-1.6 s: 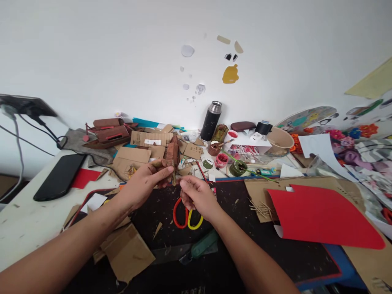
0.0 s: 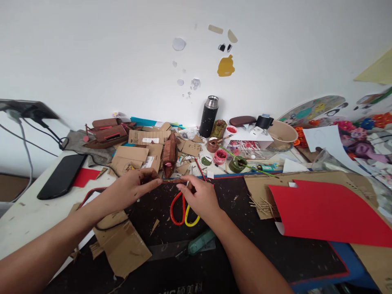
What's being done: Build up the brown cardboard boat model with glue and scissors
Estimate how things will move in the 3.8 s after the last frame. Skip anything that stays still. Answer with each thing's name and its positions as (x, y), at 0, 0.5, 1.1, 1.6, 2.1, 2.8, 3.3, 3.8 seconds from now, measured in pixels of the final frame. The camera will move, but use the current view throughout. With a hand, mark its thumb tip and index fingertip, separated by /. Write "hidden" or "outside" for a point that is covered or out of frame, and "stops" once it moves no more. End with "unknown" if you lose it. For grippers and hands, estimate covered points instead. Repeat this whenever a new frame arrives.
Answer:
thin brown cardboard strip: (171, 181) (171, 181) (175, 185) stops
left hand: (165, 180)/(156, 188) (165, 177)/(157, 183) (172, 187)/(165, 192) (171, 188)/(166, 193) (173, 189)/(166, 195) (169, 188)/(165, 192) (168, 190)/(164, 191) (173, 187)/(170, 188)
right hand: (179, 184)/(179, 180) (181, 184)/(178, 184) (178, 187)/(175, 185) (177, 189)/(175, 187) (178, 191)/(177, 189) (178, 188)/(176, 186) (178, 189)/(174, 187) (175, 192)/(172, 192)

